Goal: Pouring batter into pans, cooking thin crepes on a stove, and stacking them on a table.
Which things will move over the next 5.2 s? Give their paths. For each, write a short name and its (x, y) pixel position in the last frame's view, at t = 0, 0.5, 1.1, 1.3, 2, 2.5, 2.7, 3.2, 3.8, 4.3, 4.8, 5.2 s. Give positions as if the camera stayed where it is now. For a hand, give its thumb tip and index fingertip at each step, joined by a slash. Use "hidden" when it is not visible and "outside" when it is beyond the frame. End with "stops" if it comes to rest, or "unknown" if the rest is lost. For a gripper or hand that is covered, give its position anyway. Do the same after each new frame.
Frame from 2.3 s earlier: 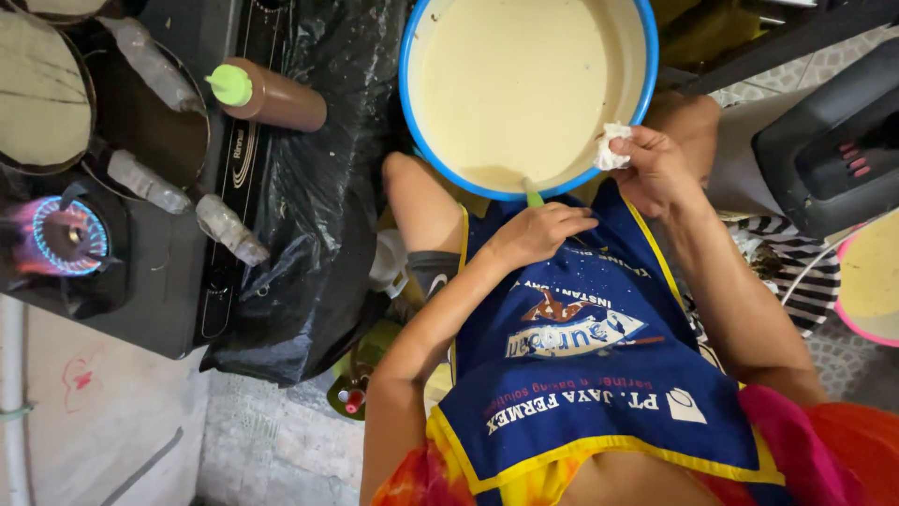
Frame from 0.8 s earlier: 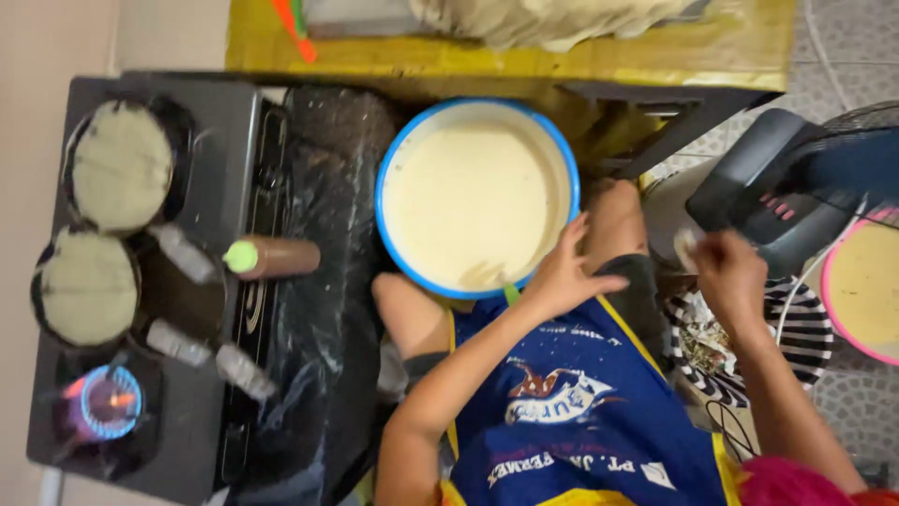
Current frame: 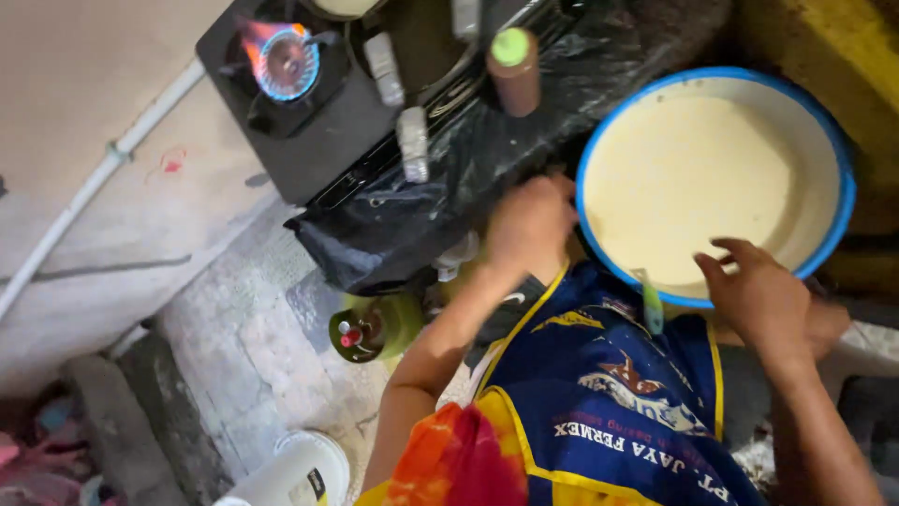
black crepe pan with wrapped handle: (344, 6) (345, 3) outside outside hidden hidden hidden (585, 20) (319, 128) (652, 169) (673, 165) (385, 95)
chocolate squeeze bottle with green cap: (514, 73) (514, 73) (514, 73) (514, 73) (514, 73) (514, 73) (514, 73) (513, 63) (512, 51) (729, 204) (770, 273) (570, 97)
left hand: (568, 218)/(567, 215) (393, 48)/(376, 61) (466, 110)/(427, 102) (673, 175)/(646, 141) (627, 328)/(654, 339) (632, 316)/(689, 323) (660, 344)/(693, 328) (637, 257)/(619, 198) (430, 263)/(417, 259) (589, 279)/(571, 286) (605, 281)/(591, 289) (460, 248)/(453, 248)
right hand: (701, 257)/(715, 244) (520, 225)/(529, 213) (504, 144)/(494, 121) (663, 155)/(656, 128) outside outside outside (694, 194)/(612, 217) (483, 67)/(530, 26) (693, 229)/(729, 161) (729, 289)/(762, 235) (539, 125)/(582, 66)

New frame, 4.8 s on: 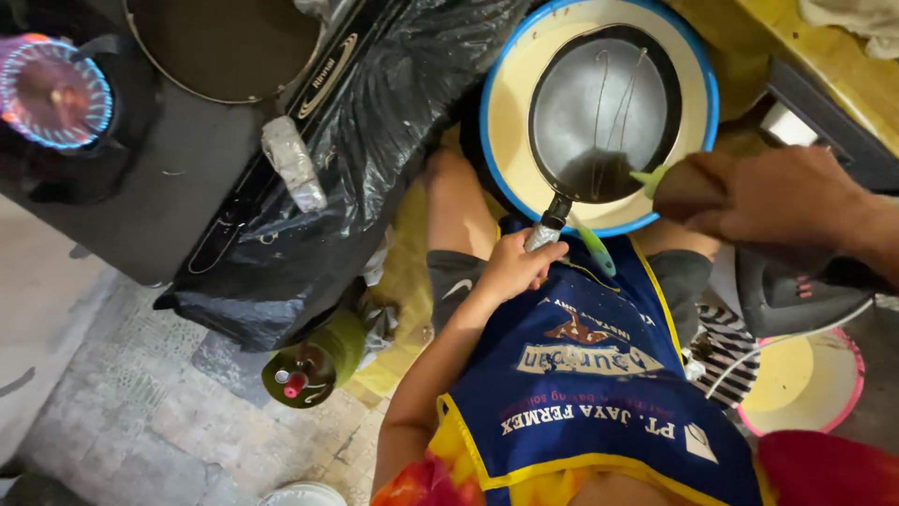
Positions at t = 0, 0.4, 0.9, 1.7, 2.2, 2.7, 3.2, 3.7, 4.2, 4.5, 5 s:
black crepe pan with wrapped handle: (604, 115) (264, 115) (442, 94) (543, 90) (566, 70) (551, 78) (629, 103) (628, 119) (655, 117) (660, 115) (647, 80)
chocolate squeeze bottle with green cap: (716, 197) (477, 64) (441, 61) (386, 55) stops
ladle with green handle: (591, 245) (591, 245) (577, 219) (719, 153) (672, 117) (687, 76) (685, 111) (735, 116) (803, 87) (772, 79) (727, 135)
left hand: (565, 245)/(551, 256) (413, 265)/(404, 266) (481, 275)/(458, 276) (497, 201)/(464, 211) (525, 161)/(517, 192) (519, 196)/(528, 215) (578, 180)/(564, 206) (565, 220)/(546, 230) (590, 238)/(576, 242) (592, 238)/(578, 249) (584, 213)/(567, 227)
right hand: (687, 223)/(694, 161) (453, 104)/(479, 25) (550, 235)/(585, 228) (796, 194)/(812, 177) (743, 184)/(751, 152) (753, 162)/(759, 125) (733, 193)/(747, 160) (741, 201)/(751, 179) (789, 194)/(820, 153) (763, 177)/(788, 140) (766, 224)/(769, 183)

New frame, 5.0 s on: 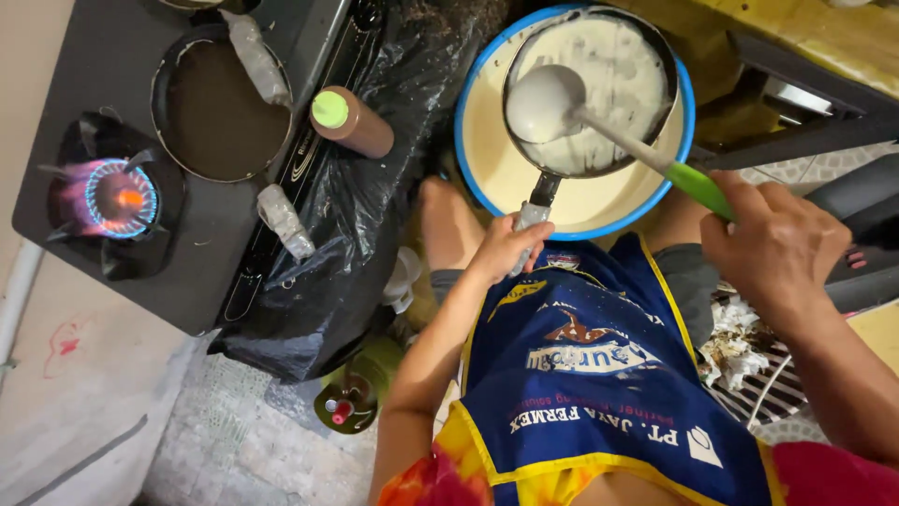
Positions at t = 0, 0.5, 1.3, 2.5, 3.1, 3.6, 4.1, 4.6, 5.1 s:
black crepe pan with wrapped handle: (590, 91) (568, 93) (532, 102) (83, 196) stops
black crepe pan with wrapped handle: (222, 107) (222, 107) (222, 107) (159, 229) (451, 121) (28, 303) (98, 297) (73, 308) (199, 214)
black crepe pan with wrapped handle: (192, 3) (192, 3) (192, 3) (192, 3) (192, 3) (187, 62) (245, 62) (127, 136) (211, 83)
ladle with green handle: (625, 142) (703, 82) (604, 225) (559, 283) (637, 202) (583, 241) stops
left hand: (550, 226)/(538, 241) (531, 221)/(516, 227) (507, 228)/(496, 233) (210, 364)/(223, 333) (484, 273)/(470, 275) (286, 384)/(292, 378) (302, 374)/(309, 377) (295, 379)/(308, 372) (369, 346)/(366, 332)
right hand: (727, 209)/(718, 169) (765, 182)/(785, 135) (663, 225)/(668, 202) (310, 276)/(322, 315) (625, 226)/(662, 195) (235, 95)/(263, 19) (278, 84)/(302, 49) (277, 207)/(297, 179) (474, 218)/(491, 190)

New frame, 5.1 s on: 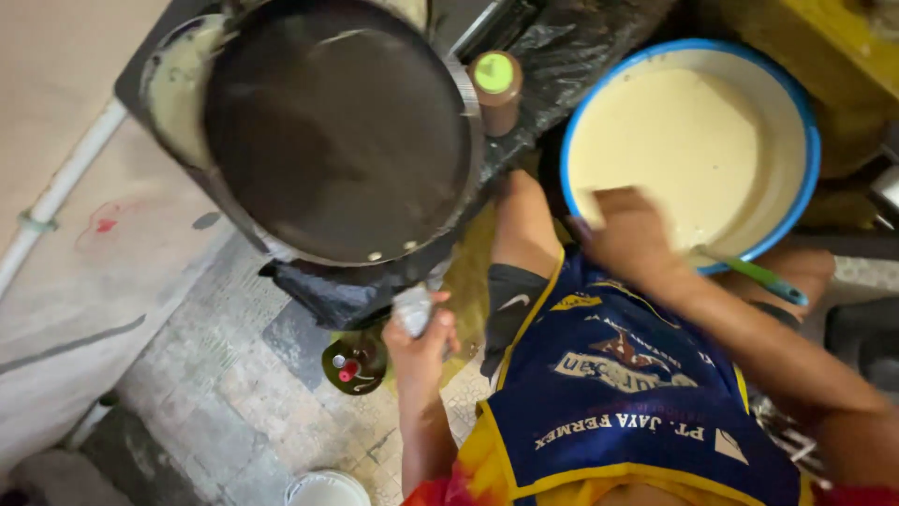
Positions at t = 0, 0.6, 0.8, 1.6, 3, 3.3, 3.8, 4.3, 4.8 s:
black crepe pan with wrapped handle: (339, 131) (657, 132) (664, 127) (643, 98) (733, 149) (684, 133) (707, 151) (704, 139) (706, 127)
ladle with green handle: (747, 271) (803, 208) (829, 212) (820, 118) (823, 156) (836, 185) (746, 249) (713, 258) (751, 273)
left hand: (445, 313)/(444, 299) (583, 223)/(553, 233) (576, 206)/(544, 204) (585, 179)/(580, 207) (638, 241)/(623, 254) (600, 216)/(565, 217) (589, 213)/(573, 203) (605, 207)/(577, 217) (602, 221)/(589, 221)
right hand: (570, 219)/(592, 197) (837, 244)/(836, 249) outside (857, 207)/(868, 168) (849, 235)/(873, 210) (862, 263)/(876, 239) (774, 285)/(779, 286) (730, 286)/(735, 270) (543, 224)/(546, 216)

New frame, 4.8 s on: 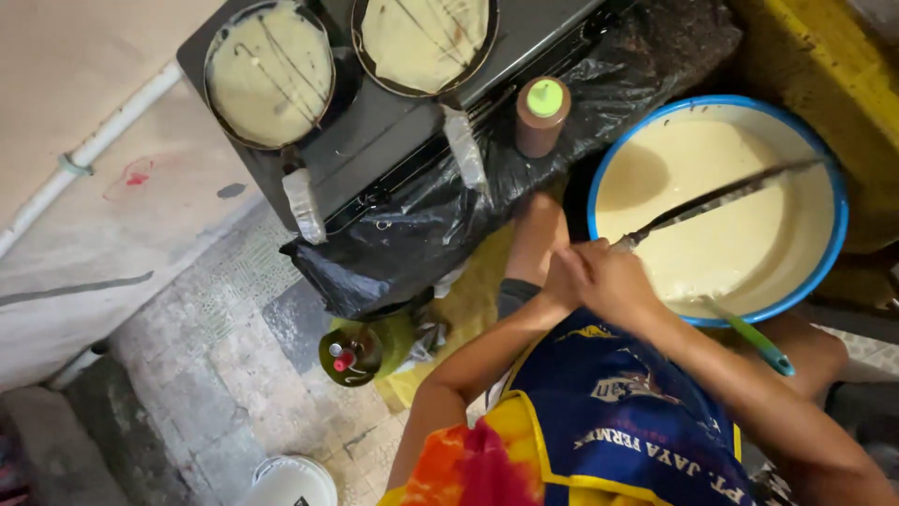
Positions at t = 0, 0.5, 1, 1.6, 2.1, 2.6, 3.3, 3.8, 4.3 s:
black crepe pan with wrapped handle: (733, 193) (733, 155) outside outside outside outside outside hidden hidden
black crepe pan with wrapped handle: (423, 31) (414, 22) outside outside outside outside (664, 30) (298, 127) (358, 136)
left hand: (618, 264)/(605, 262) (581, 165)/(581, 179) outside/(502, 34) (442, 13)/(446, 49) unknown
right hand: (562, 258)/(565, 251) (431, 113)/(422, 125) (881, 119)/(816, 76) outside outside outside (713, 246)/(657, 262) (683, 185)/(585, 179) (725, 279)/(626, 260)

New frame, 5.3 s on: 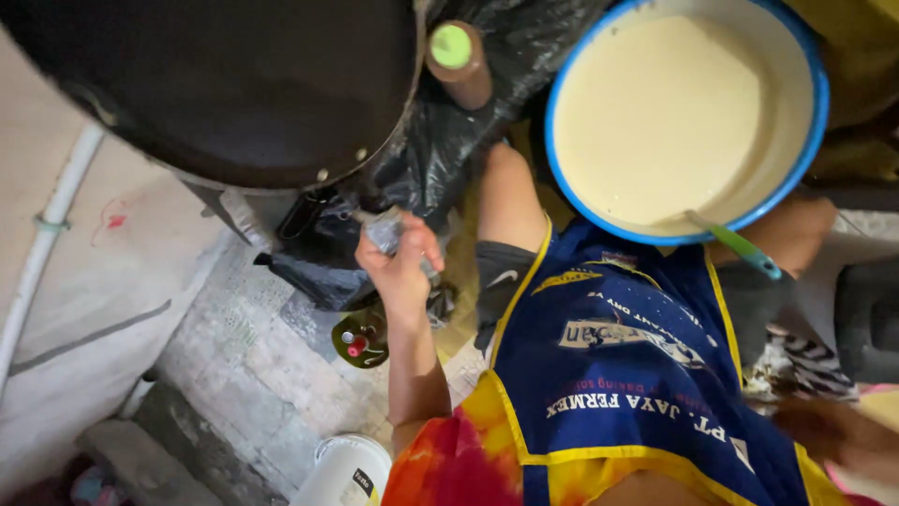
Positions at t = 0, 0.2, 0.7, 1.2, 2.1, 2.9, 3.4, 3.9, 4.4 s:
black crepe pan with wrapped handle: (225, 70) (207, 92) (448, 103) (669, 135) (448, 95) (309, 119) (594, 104) (627, 94) (661, 69)
chocolate squeeze bottle with green cap: (459, 65) (459, 65) (623, 47) (740, 202) (519, 163) (459, 31) stops
ladle with green handle: (730, 242) (730, 242) (730, 242) (730, 242) (730, 242) (717, 230) (708, 223) (854, 160) (792, 126)
left hand: (419, 223)/(418, 225) (392, 233)/(391, 245) (490, 247)/(476, 256) (614, 250)/(587, 260) (483, 241)/(471, 257) (423, 258)/(408, 260) (548, 249)/(519, 252) (549, 198)/(518, 205) (586, 157)/(569, 184)

